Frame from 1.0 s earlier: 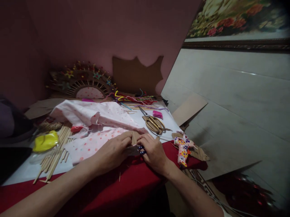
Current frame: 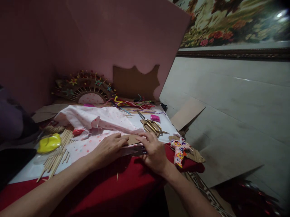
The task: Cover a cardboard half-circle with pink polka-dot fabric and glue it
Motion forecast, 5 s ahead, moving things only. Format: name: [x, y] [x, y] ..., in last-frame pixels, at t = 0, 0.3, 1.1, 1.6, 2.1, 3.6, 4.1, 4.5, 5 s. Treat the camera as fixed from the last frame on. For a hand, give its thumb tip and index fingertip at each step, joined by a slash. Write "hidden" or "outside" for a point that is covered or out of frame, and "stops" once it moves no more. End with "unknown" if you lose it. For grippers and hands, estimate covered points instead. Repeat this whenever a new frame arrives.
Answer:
cardboard half-circle: [132, 140] [130, 147] [119, 186] [119, 190] [118, 190] [118, 200] stops
pink polka-dot fabric: [96, 128] [103, 132] [103, 158] [105, 160] [104, 159] [106, 164] [105, 162] stops
blue thread snips: [143, 153] [137, 163] hidden hidden hidden outside outside outside outside
left hand: [127, 148]/[128, 146] [121, 154]/[122, 156] [106, 203]/[121, 209] [118, 206]/[122, 216] [127, 194]/[133, 192] [129, 197]/[124, 184] [128, 197]/[124, 183] [128, 195]/[123, 181] [127, 197]/[122, 182]
right hand: [140, 148]/[136, 137] [136, 153]/[133, 154] [137, 215]/[128, 202] outside/[128, 208] outside/[133, 211] [169, 215]/outside unknown

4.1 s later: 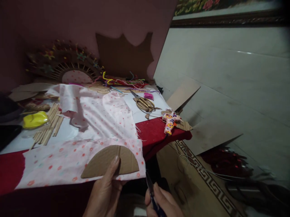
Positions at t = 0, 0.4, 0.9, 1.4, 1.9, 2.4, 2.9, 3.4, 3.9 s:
cardboard half-circle: [111, 162] [111, 161] [111, 162] [111, 162] [108, 157] [86, 92] [102, 85] [106, 101] [103, 100]
pink polka-dot fabric: [95, 134] [95, 134] [94, 134] [94, 134] [90, 132] [82, 84] [99, 71] [99, 88] [98, 86]
blue thread snips: [151, 182] [150, 185] [149, 190] [149, 192] [154, 180] [122, 87] [128, 92] [133, 96] [130, 118]
left hand: [120, 159]/[116, 150] [120, 158]/[115, 149] [119, 159]/[114, 149] [120, 159]/[117, 150] [119, 154]/[113, 143] [100, 90]/[102, 82] [110, 85]/[110, 82] [112, 100]/[112, 98] [110, 100]/[110, 97]

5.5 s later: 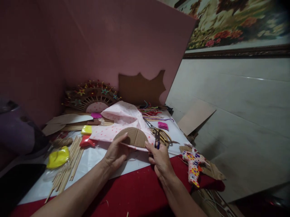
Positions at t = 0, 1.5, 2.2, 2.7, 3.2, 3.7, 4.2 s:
left hand: [129, 135]/[131, 132] [124, 133]/[128, 129] [124, 132]/[129, 127] [121, 128]/[133, 128] [133, 143]/[133, 138] [132, 138]/[133, 132] [131, 138]/[132, 131]
right hand: [145, 141]/[148, 143] [149, 143]/[150, 141] [150, 143]/[151, 142] [150, 142]/[151, 142] [149, 143]/[150, 144] [148, 142]/[149, 146] [154, 139]/[152, 141]

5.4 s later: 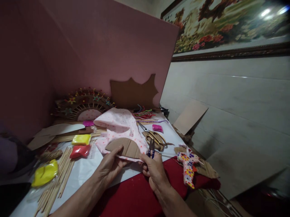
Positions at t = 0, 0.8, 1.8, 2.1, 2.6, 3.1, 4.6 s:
blue thread snips: [151, 149] [145, 186] [145, 176] [145, 176] [145, 176] [145, 175] [145, 180]
right hand: [139, 152]/[143, 153] [143, 169]/[138, 181] [146, 160]/[141, 170] [147, 161]/[142, 171] [146, 164]/[141, 171] [147, 161]/[142, 168] [148, 162]/[142, 173]

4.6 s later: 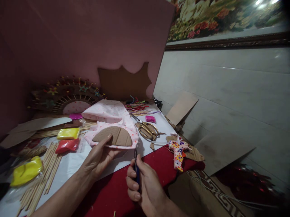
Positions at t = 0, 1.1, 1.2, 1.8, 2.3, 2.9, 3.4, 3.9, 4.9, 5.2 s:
blue thread snips: [137, 169] [137, 168] [137, 168] [149, 149] [149, 143] [141, 185] [138, 173] [139, 166] [140, 167] [140, 171]
right hand: [140, 152]/[134, 162] [139, 151]/[134, 161] [139, 150]/[133, 161] [141, 142]/[144, 146] [138, 140]/[145, 141] [141, 160]/[131, 177] [141, 154]/[131, 165] [142, 148]/[133, 160] [142, 150]/[134, 161] [141, 153]/[134, 164]

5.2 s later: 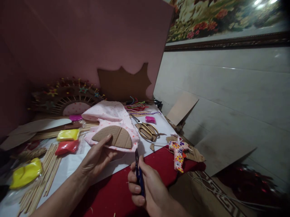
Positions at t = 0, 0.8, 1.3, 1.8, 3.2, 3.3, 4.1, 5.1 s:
blue thread snips: [140, 173] [143, 166] [140, 171] [139, 167] [150, 152] [151, 154] [138, 170] [145, 180]
right hand: [141, 155]/[134, 166] [144, 153]/[137, 163] [141, 154]/[133, 165] [142, 150]/[134, 162] [141, 146]/[142, 150] [145, 146]/[143, 152] [141, 153]/[130, 167] [145, 161]/[138, 172]

